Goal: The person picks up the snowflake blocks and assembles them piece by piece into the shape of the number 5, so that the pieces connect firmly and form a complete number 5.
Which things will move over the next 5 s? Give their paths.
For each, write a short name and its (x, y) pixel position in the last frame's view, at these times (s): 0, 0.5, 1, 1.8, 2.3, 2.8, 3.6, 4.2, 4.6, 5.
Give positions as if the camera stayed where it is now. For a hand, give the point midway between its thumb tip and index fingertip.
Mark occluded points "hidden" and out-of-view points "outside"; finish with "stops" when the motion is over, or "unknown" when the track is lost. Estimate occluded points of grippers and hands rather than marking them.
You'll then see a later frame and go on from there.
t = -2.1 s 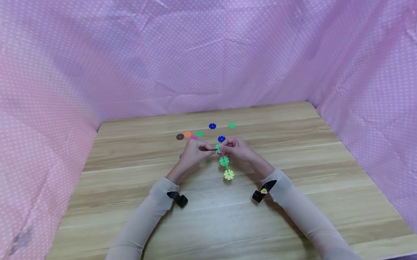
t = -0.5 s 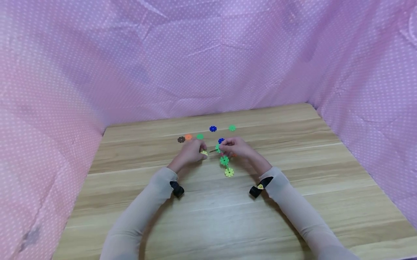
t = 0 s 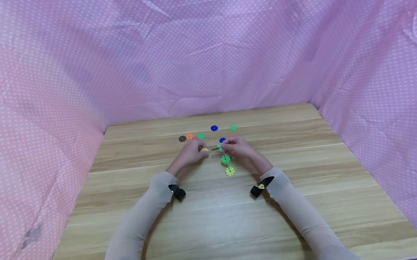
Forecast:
yellow snowflake block: (205, 150) (210, 144) (211, 143) (212, 145) stops
left hand: (206, 154) (210, 144) (210, 144) (210, 146) (212, 148) (212, 149) (204, 142) (195, 159) (195, 160) (200, 151)

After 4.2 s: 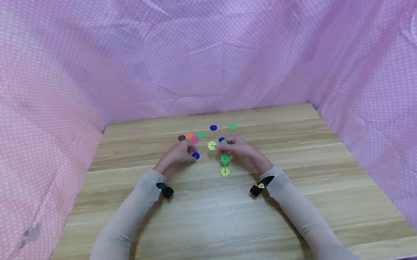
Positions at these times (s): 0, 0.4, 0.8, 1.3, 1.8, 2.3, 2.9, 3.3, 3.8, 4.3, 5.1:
multicolored snowflake block chain: (225, 159) (226, 159) (226, 158) (228, 157) (229, 156) (229, 156) (234, 158) (235, 160) stops
yellow snowflake block: (212, 145) (213, 146) (213, 145) (215, 144) (217, 143) (217, 143) (221, 145) (221, 146) stops
dark blue snowflake block: (195, 155) (197, 156) (200, 149) (207, 140) (208, 141) (209, 142) (214, 145) (215, 146) stops
left hand: (194, 158) (194, 159) (199, 151) (206, 141) (207, 142) (209, 143) (214, 146) (215, 147) (216, 148) (215, 148) (195, 140)

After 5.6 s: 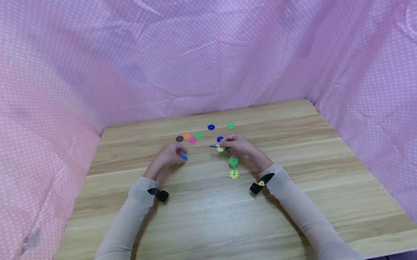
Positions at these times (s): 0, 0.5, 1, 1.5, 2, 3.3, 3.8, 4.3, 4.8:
light blue snowflake block: (184, 157) (183, 159) (192, 141) (209, 142) (209, 144) (212, 144) stops
left hand: (184, 159) (183, 162) (195, 143) (208, 139) (208, 140) (210, 141) stops

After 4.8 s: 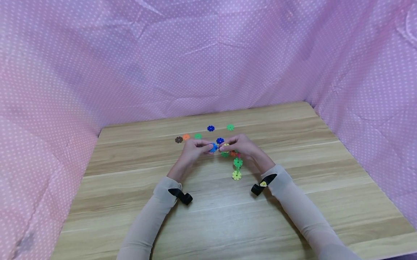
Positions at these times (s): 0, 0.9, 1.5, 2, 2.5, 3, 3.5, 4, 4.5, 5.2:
multicolored snowflake block chain: (238, 162) (241, 162) (248, 158) (251, 157) (251, 158) (248, 157) (242, 158) (236, 161) (231, 163) (231, 163)
yellow snowflake block: (226, 147) (229, 147) (237, 144) (240, 142) (240, 143) (239, 143) (234, 144) (230, 147) (227, 149) (227, 149)
light blue snowflake block: (214, 148) (217, 148) (225, 143) (228, 141) (227, 141) (226, 139) (222, 139) (219, 138) stops
green snowflake block: (225, 154) (225, 154) (225, 154) (226, 153) (222, 157) (220, 148) (218, 145) (216, 144) stops
left hand: (212, 146) (213, 145) (221, 152) (228, 156) (223, 159) (217, 148) (215, 148) (212, 148) stops
right hand: (219, 148) (221, 149) (230, 144) (233, 143) (233, 142) (232, 141) (227, 141) (223, 142) stops

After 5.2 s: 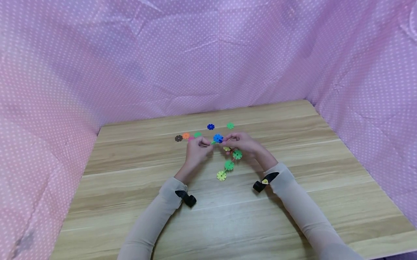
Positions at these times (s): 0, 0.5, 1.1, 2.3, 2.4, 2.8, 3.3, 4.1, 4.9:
multicolored snowflake block chain: (231, 162) (231, 164) (231, 167) (225, 170) (225, 170) (241, 163) (250, 160) stops
yellow snowflake block: (227, 148) (228, 149) (230, 153) (226, 156) (226, 156) (241, 150) (250, 146) stops
dark blue snowflake block: hidden (223, 144) (225, 148) (223, 151) (223, 151) (238, 143) (246, 140) stops
light blue snowflake block: (218, 138) (219, 141) (220, 143) (220, 146) (220, 146) (234, 138) (241, 135) stops
green snowflake block: (214, 143) (216, 144) (218, 145) (218, 146) (218, 146) (232, 141) (239, 139) stops
orange snowflake block: (234, 151) (234, 151) (234, 151) (234, 151) (234, 151) (234, 151) (234, 151) (232, 154) (224, 144)
left hand: (210, 147) (212, 147) (215, 148) (215, 148) (215, 148) (214, 147) (231, 151) (232, 157) (222, 143)
right hand: (222, 144) (222, 141) (222, 144) (221, 146) (222, 146) (234, 140) (241, 136) stops

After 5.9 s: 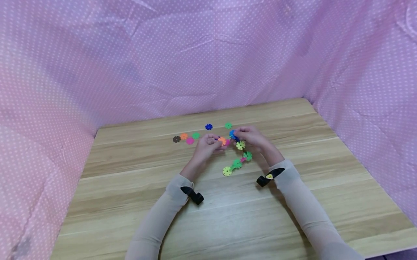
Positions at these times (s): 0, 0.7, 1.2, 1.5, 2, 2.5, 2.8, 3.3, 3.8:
multicolored snowflake block chain: (242, 160) (235, 161) (232, 163) (230, 164) (233, 163) (237, 161) (239, 160) stops
yellow snowflake block: (240, 146) (238, 150) (235, 153) (233, 154) (236, 153) (241, 150) (242, 150) stops
dark blue snowflake block: (237, 139) (237, 145) (234, 147) (233, 147) (234, 147) (239, 143) (241, 144) (242, 143) hidden
light blue snowflake block: (233, 134) (234, 135) (232, 137) (232, 137) (232, 137) (237, 134) (239, 134) stops
pink snowflake block: (227, 143) (227, 143) (227, 143) (227, 143) (227, 143) (227, 143) (227, 143) (226, 146) (218, 135)
right hand: (232, 135) (227, 140) (225, 140) (225, 141) (225, 141) (231, 137) (232, 138) (233, 138) (231, 141)

